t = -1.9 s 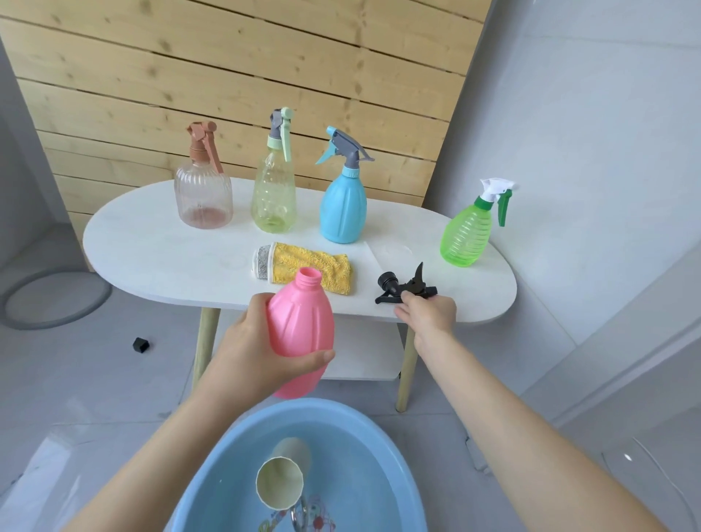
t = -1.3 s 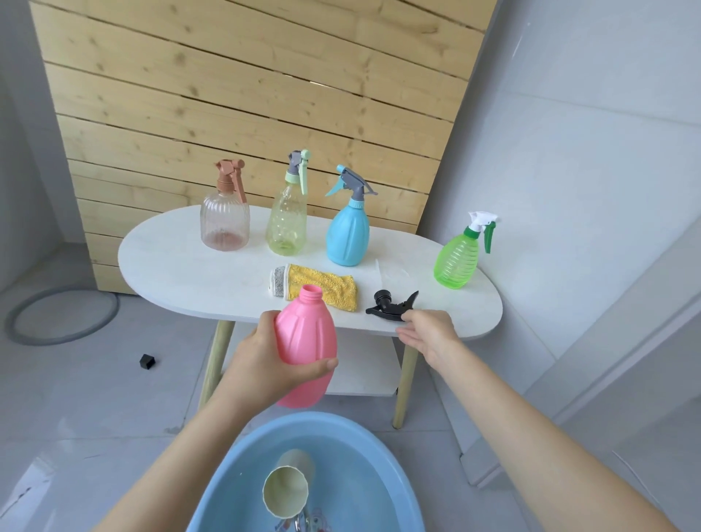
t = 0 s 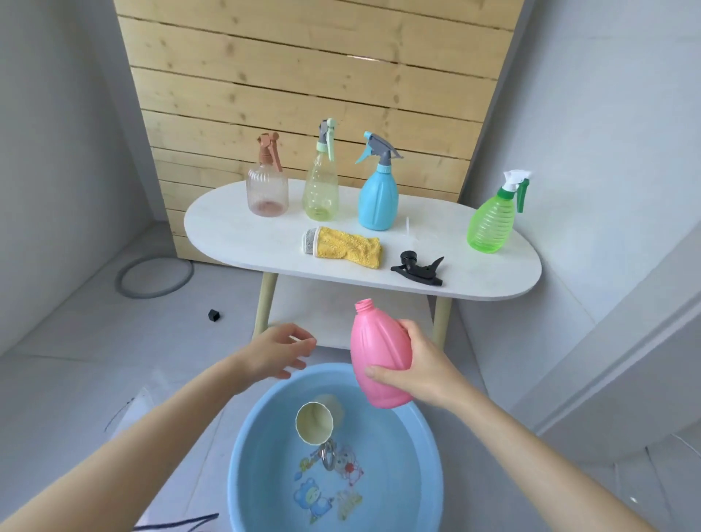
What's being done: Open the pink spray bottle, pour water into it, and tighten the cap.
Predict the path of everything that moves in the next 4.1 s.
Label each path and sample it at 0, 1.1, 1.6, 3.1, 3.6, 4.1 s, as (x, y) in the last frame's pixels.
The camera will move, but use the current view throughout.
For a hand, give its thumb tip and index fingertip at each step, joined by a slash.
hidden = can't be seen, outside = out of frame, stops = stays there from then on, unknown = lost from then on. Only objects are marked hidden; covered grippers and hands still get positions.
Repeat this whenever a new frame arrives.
pink spray bottle body: (380, 353) (371, 459) stops
left hand: (315, 340)/(313, 345) (267, 411)/(264, 388) stops
right hand: (365, 369)/(387, 320) (359, 460)/(390, 427) (354, 466)/(387, 434) stops

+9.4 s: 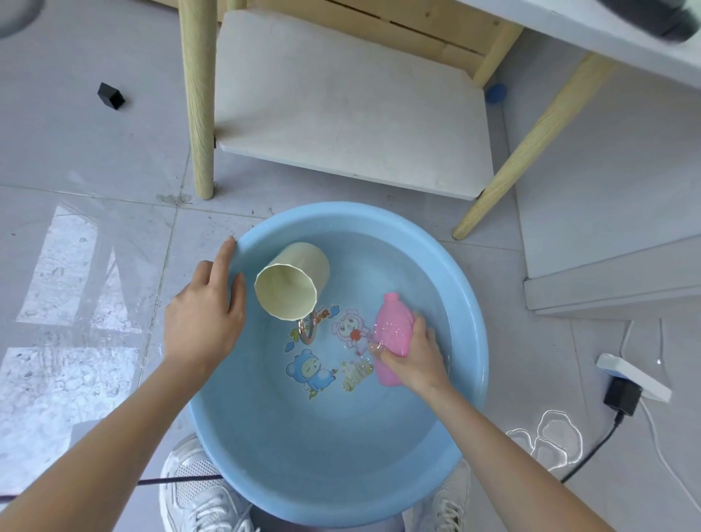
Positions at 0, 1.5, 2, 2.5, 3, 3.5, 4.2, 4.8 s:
pink spray bottle body: (392, 338) (383, 339) (336, 279) (237, 264) (194, 289) (192, 296) (219, 298) (280, 318)
cream mug with gold ring handle: (291, 282) (291, 282) (291, 282) (291, 282) (290, 294) (298, 283) (366, 303) (386, 308)
left hand: (235, 277)/(225, 240) (250, 276)/(225, 237) (349, 366)/(327, 241) (278, 339)/(218, 239) (229, 358)/(171, 263) (226, 367)/(168, 258) (259, 362)/(204, 272) (294, 361)/(258, 277)
right hand: (367, 346)/(407, 316) (357, 362)/(405, 297) (298, 309)/(370, 234) (319, 297)/(331, 286) (265, 342)/(290, 325) (284, 329)/(283, 337) (371, 312)/(384, 320) (389, 314)/(400, 322)

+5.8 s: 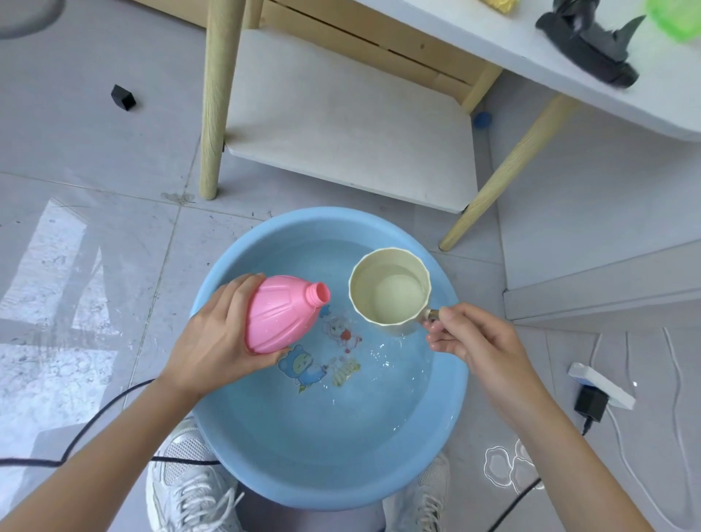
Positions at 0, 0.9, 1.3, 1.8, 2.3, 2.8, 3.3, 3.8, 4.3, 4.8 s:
cream mug with gold ring handle: (391, 290) (353, 274) stops
right hand: (438, 315)/(429, 333) (394, 290)/(398, 313) (393, 296)/(393, 309) (396, 292)/(397, 306) (390, 292)/(398, 313) (396, 294)/(403, 316) (393, 293)/(401, 312) stops

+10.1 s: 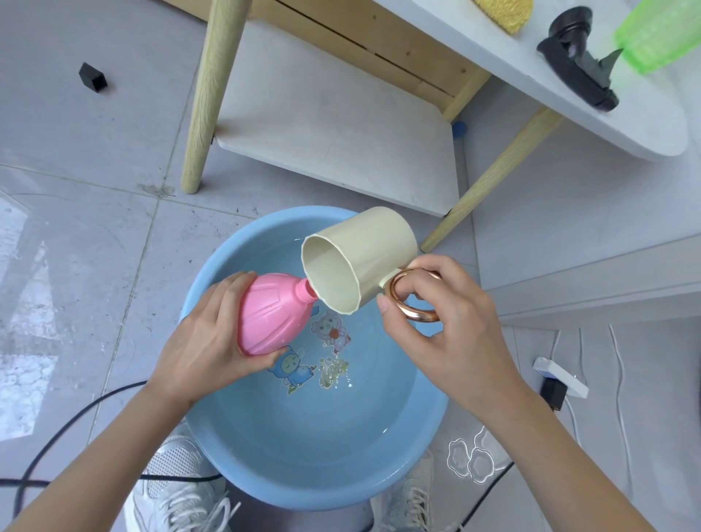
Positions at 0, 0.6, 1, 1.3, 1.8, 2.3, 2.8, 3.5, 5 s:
cream mug with gold ring handle: (359, 260) (358, 259) (358, 259) (357, 259) (357, 259) (360, 259) (392, 267) (379, 297) (362, 277)
right hand: (386, 296)/(397, 306) (382, 298)/(393, 306) (382, 301)/(392, 308) (381, 304)/(392, 308) (379, 308)/(390, 310) (385, 305)/(393, 311) (412, 285)/(419, 305) (380, 313)/(390, 324) (399, 295)/(397, 323)

